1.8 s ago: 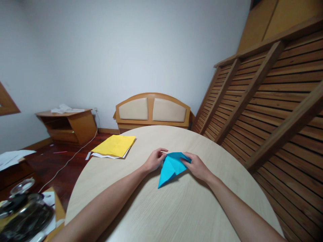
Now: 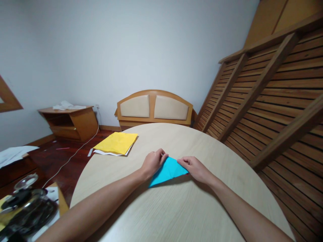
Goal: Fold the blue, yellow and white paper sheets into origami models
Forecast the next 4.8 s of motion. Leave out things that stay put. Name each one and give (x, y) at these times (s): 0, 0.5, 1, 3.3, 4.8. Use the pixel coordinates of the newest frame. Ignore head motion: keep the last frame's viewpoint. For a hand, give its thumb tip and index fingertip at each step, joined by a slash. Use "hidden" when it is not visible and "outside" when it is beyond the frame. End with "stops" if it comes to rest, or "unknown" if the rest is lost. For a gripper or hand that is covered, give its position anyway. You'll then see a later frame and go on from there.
blue origami paper: (169, 171) (166, 173) (168, 166) (171, 162) (174, 161)
left hand: (167, 155)/(166, 157) (165, 158)/(164, 159) (166, 162)/(169, 160) (164, 169)/(165, 167) (168, 160)/(165, 145)
right hand: (176, 160)/(183, 169) (175, 171)/(173, 166) (170, 177)/(166, 170) (176, 169)/(171, 167) (181, 158)/(177, 154)

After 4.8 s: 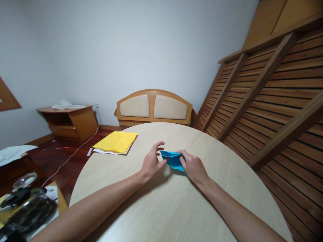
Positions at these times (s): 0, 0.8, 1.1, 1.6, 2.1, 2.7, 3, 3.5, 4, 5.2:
blue origami paper: (173, 160) (177, 165) (178, 168) (172, 170) stops
left hand: (167, 158)/(164, 143) (170, 173)/(177, 162) (169, 179)/(179, 170) (170, 175)/(172, 171) (168, 175)/(171, 161) (166, 178)/(170, 166) (165, 175)/(171, 169) (167, 176)/(168, 171) (167, 171)/(167, 170) (164, 170)/(170, 158)
right hand: (181, 156)/(176, 153) (184, 153)/(177, 152) (181, 161)/(176, 154) (172, 171)/(168, 161) (177, 169)/(175, 159) (180, 182)/(173, 165) (179, 180)/(173, 170) (178, 175)/(172, 172) (174, 168)/(174, 171) (177, 170)/(175, 168)

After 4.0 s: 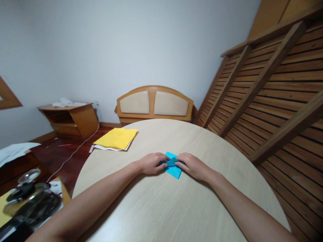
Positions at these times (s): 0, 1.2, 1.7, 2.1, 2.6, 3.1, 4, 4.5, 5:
left hand: (168, 166)/(168, 166) (165, 165)/(171, 154) (168, 172)/(172, 167) (170, 176)/(172, 172) (178, 176)/(173, 172) (176, 175)/(179, 172) (172, 171)/(176, 163) (172, 176)/(176, 160) (173, 175)/(176, 160)
right hand: (175, 163)/(175, 166) (178, 165)/(175, 164) (178, 169)/(175, 167) (179, 173)/(176, 170) (183, 170)/(182, 170) (190, 169)/(189, 172) (180, 162)/(174, 155) (185, 168)/(179, 163) unknown

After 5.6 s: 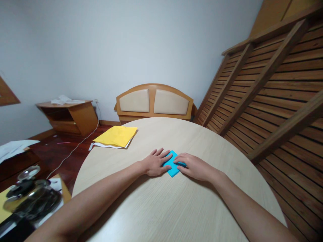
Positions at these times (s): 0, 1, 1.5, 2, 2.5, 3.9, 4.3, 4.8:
blue origami paper: (173, 164) (172, 163) (173, 164) (173, 163) (173, 162) (173, 165) (174, 166) (177, 169)
left hand: (172, 168)/(173, 155) (165, 166)/(168, 162) (167, 157)/(165, 160) (166, 158)/(166, 159) (165, 157)/(166, 158) (168, 162)/(174, 159) (169, 168)/(175, 162) (171, 171)/(171, 168)
right hand: (177, 168)/(173, 166) (177, 167)/(179, 167) (177, 164)/(181, 164) (177, 165)/(181, 163) (182, 169)/(175, 152) (177, 163)/(170, 158) (179, 163)/(171, 157) (181, 157)/(181, 159)

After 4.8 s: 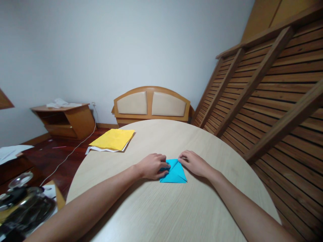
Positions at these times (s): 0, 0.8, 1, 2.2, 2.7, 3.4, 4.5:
blue origami paper: (174, 171) (175, 173) (175, 173) (175, 172) (174, 168) (176, 171) (174, 163)
left hand: (168, 173)/(168, 170) (168, 174)/(167, 169) (168, 174)/(168, 169) (167, 164)/(168, 162) (169, 159)/(170, 160) (171, 160)/(170, 163) (168, 155)/(166, 159)
right hand: (178, 159)/(178, 161) (175, 161)/(177, 158) (175, 162)/(179, 161) (173, 162)/(172, 151) (172, 159)/(171, 152) (171, 155)/(173, 159) (174, 158)/(176, 153)

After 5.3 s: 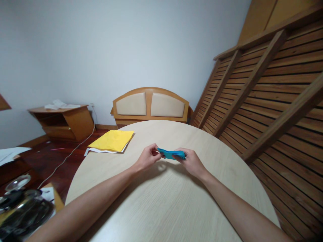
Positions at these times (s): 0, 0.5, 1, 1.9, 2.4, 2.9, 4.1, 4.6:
blue origami paper: (171, 154) (169, 168) (169, 166) (168, 160) stops
left hand: (164, 156)/(160, 154) (158, 168)/(164, 165) (161, 173)/(161, 171) (163, 162)/(161, 165) (161, 165)/(167, 159) (161, 166)/(168, 161) (165, 163)/(166, 161) (164, 161)/(165, 162)
right hand: (173, 156)/(171, 155) (176, 173)/(165, 169) (172, 183)/(166, 170) (169, 159)/(170, 160) (168, 161)/(167, 154) (172, 160)/(168, 155) (170, 161)/(167, 161) (170, 162)/(168, 159)

